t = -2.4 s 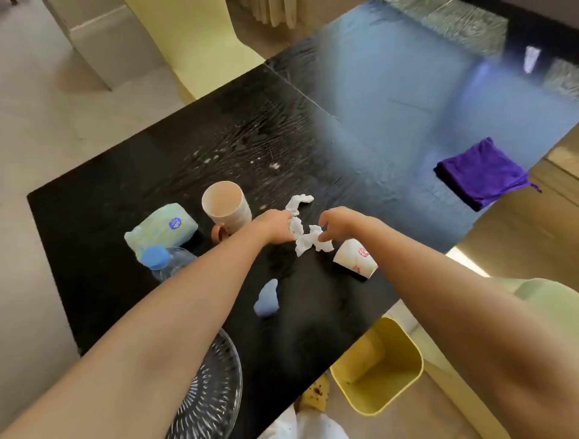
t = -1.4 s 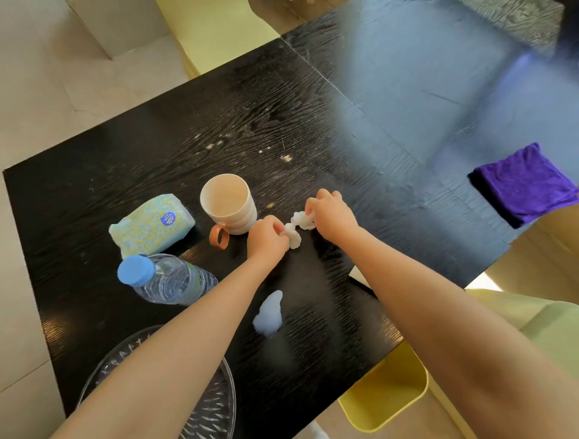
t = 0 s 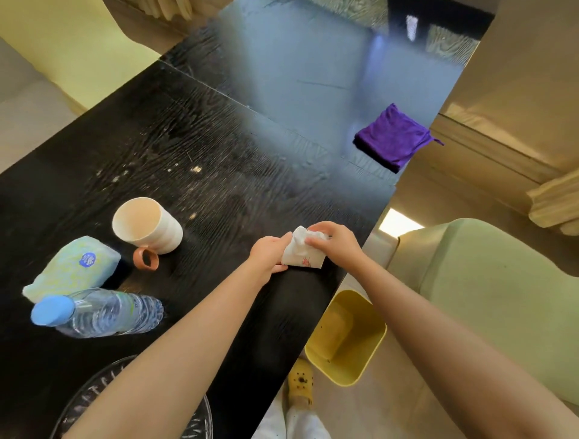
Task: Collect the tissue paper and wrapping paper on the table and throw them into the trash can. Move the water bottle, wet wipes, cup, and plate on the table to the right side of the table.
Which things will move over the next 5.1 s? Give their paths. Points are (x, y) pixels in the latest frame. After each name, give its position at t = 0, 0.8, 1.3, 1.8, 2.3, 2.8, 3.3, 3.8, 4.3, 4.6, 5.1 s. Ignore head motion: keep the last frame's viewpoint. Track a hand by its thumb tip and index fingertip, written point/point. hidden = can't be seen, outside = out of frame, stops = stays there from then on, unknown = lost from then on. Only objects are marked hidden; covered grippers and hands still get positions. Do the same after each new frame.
crumpled white tissue paper: (301, 237) (343, 263) (385, 326) (355, 343) (330, 341) (312, 338) (312, 338) (312, 338) (312, 338) (312, 338) hidden
white wrapping paper with red print: (304, 254) (336, 267) (367, 326) (341, 342) (322, 337) (331, 338) (341, 339) stops
left hand: (291, 234)/(290, 244) (340, 271)/(337, 269) (370, 354)/(363, 340) (323, 315)/(308, 284) (328, 318)/(311, 283) (328, 319)/(310, 285) (330, 320)/(309, 285) (325, 318)/(308, 288) (291, 378)/(263, 349) outside/(136, 412) (11, 406)/(24, 383)
right hand: (307, 237)/(306, 229) (351, 271)/(341, 268) (397, 350)/(391, 341) (355, 354)/(361, 346) (324, 345)/(337, 340) (323, 343)/(338, 339) (335, 350)/(345, 338) (366, 341)/(369, 321) (338, 345)/(337, 300) (230, 389)/(244, 332) (94, 351)/(125, 318)

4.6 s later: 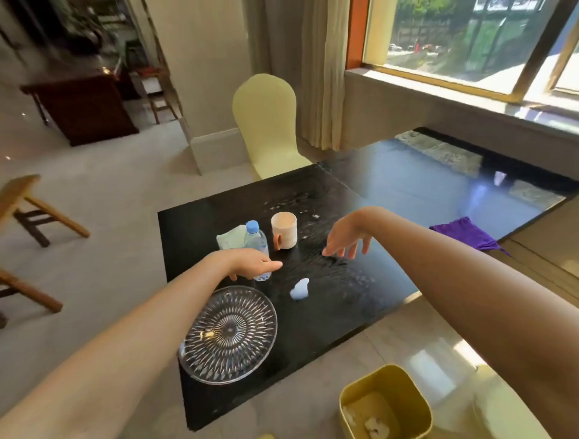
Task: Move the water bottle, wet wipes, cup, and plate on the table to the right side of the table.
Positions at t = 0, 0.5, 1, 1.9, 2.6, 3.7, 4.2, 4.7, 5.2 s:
green wet wipes pack: (233, 239) (233, 239) (244, 243) (245, 242) (290, 193) (360, 207) stops
clear water bottle with blue cap: (257, 247) (257, 247) (267, 263) (276, 259) (340, 226) (410, 197) (406, 192) (401, 194) (401, 194)
left hand: (277, 265)/(273, 267) (232, 247)/(227, 251) (233, 254)/(227, 230) (229, 242)/(226, 239) (281, 194)/(274, 193) (350, 206)/(349, 202) (352, 210)/(349, 196) (340, 199)/(338, 198) (259, 239)/(259, 236)
right hand: (322, 253)/(330, 251) (268, 240)/(277, 240) (247, 258)/(261, 242) (259, 252)/(271, 236) (331, 218)/(345, 206) (400, 191)/(416, 187) (394, 192)/(411, 190) (354, 208)/(361, 210) (281, 239)/(284, 241)

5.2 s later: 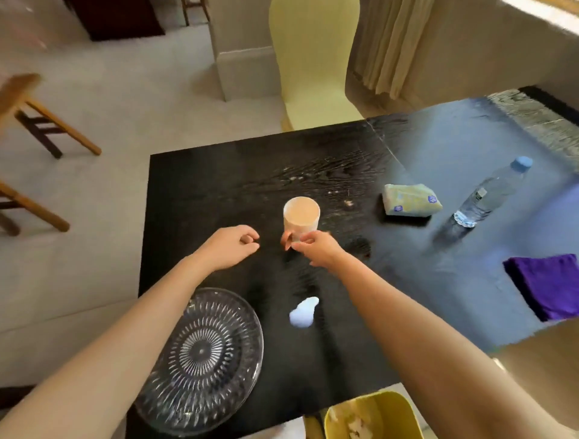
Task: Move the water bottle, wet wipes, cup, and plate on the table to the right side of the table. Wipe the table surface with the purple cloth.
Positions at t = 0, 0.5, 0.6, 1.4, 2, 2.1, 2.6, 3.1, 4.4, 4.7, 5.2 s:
beige mug with brown handle: (301, 220) (300, 223) (297, 228) (332, 245) (531, 285) (573, 289) outside (564, 229) (525, 221) stops
clear patterned glass plate: (200, 357) (200, 355) (200, 355) (210, 349) (360, 303) (388, 304) (455, 282) (441, 260) (434, 255) stops
purple cloth: (546, 286) (546, 286) (546, 286) (546, 286) (546, 286) (546, 286) (546, 286) (546, 286) (549, 286) (549, 283) outside
left hand: (258, 244)/(260, 236) (175, 318)/(168, 299) (171, 322)/(162, 304) (165, 302)/(172, 299) (323, 287)/(321, 279) (349, 289)/(348, 283) (423, 289)/(422, 276) (407, 267)/(404, 261) (559, 300)/(533, 295) (568, 295)/(549, 296) outside
right hand: (291, 244)/(296, 244) (282, 237)/(282, 248) (288, 242)/(286, 257) (347, 271)/(343, 291) outside/(566, 358) outside outside (577, 244)/(565, 261) (570, 305)/outside (578, 309)/outside outside

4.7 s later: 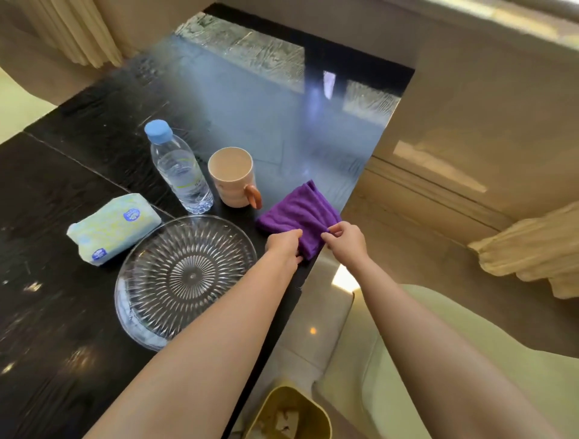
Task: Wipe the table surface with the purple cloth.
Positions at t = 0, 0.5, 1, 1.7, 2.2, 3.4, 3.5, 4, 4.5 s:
purple cloth: (299, 217) (324, 224) (346, 224) outside outside outside outside outside outside
left hand: (304, 232)/(298, 237) (327, 195)/(333, 185) (354, 179)/(364, 169) unknown
right hand: (321, 234)/(324, 232) (358, 210)/(351, 189) (403, 195)/(404, 193) unknown

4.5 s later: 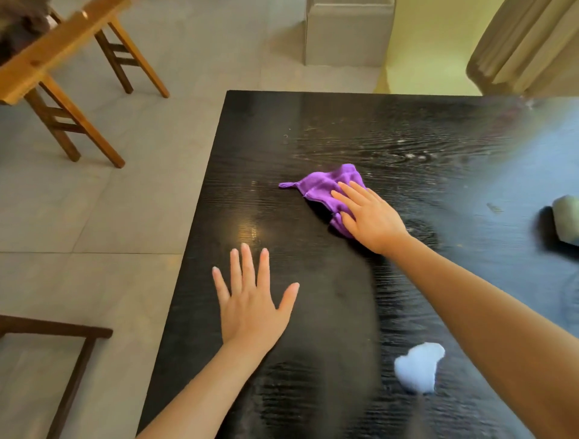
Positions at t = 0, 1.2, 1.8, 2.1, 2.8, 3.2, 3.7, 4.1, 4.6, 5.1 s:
purple cloth: (337, 196) (484, 240) (475, 300) (509, 317) (486, 331) (462, 360) (428, 368) (429, 365) (424, 292) (259, 284)
left hand: (295, 282)/(262, 245) (295, 286)/(261, 248) (294, 284)/(262, 247) (275, 325)/(254, 284) (275, 343)/(254, 293) (276, 340)/(255, 292) (276, 336)/(256, 292) (274, 336)/(255, 295) (264, 348)/(246, 303) (245, 436)/(220, 382)
right hand: (340, 211)/(334, 191) (479, 251)/(484, 233) (472, 311)/(478, 285) (529, 308)/(507, 311) (465, 354)/(475, 307) (466, 373)/(462, 331) (392, 361)/(407, 319) (386, 363)/(406, 317) (400, 285)/(410, 259) (229, 291)/(232, 264)

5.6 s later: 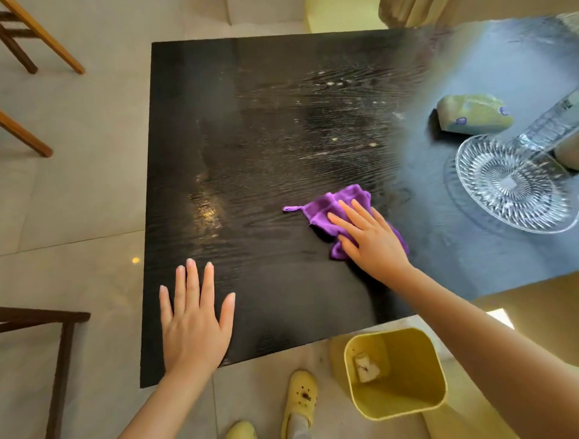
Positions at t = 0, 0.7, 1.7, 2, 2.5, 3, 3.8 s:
purple cloth: (348, 220) (338, 281) (216, 188) (262, 288) (280, 322) (354, 320) outside
left hand: (231, 292)/(204, 269) (228, 296)/(204, 265) (210, 325)/(182, 295) (205, 320)/(179, 289) (256, 300)/(258, 267) (340, 293)/(345, 290) outside
right hand: (341, 240)/(332, 220) (314, 277)/(323, 250) (200, 203)/(194, 183) (239, 309)/(236, 276) (292, 300)/(299, 256) (382, 311)/(388, 294) outside

